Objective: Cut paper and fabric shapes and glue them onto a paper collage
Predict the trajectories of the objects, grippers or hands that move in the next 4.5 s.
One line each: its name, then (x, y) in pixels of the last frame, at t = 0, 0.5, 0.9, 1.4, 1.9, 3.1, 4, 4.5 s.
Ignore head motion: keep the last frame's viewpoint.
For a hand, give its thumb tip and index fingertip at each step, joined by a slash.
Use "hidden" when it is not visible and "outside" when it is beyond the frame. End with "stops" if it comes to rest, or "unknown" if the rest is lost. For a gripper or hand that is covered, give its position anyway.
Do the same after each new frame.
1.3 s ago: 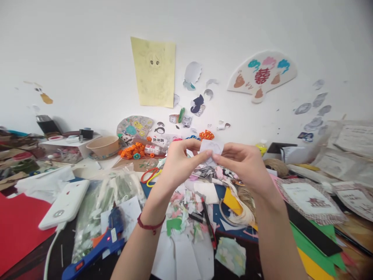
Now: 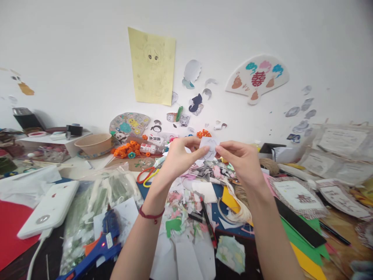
left hand: (210, 147)/(207, 155) (206, 148)/(205, 155) (206, 147)/(206, 150) (205, 147)/(206, 149) (204, 145)/(205, 146) (203, 150)/(203, 152) (209, 154)/(205, 158) (209, 155)/(210, 155)
right hand: (215, 148)/(215, 149) (216, 149)/(216, 149) (215, 150)/(217, 150) (216, 150)/(218, 150) (214, 154)/(218, 152) (213, 155)/(218, 152) (216, 153)/(219, 151) (217, 152)/(221, 150)

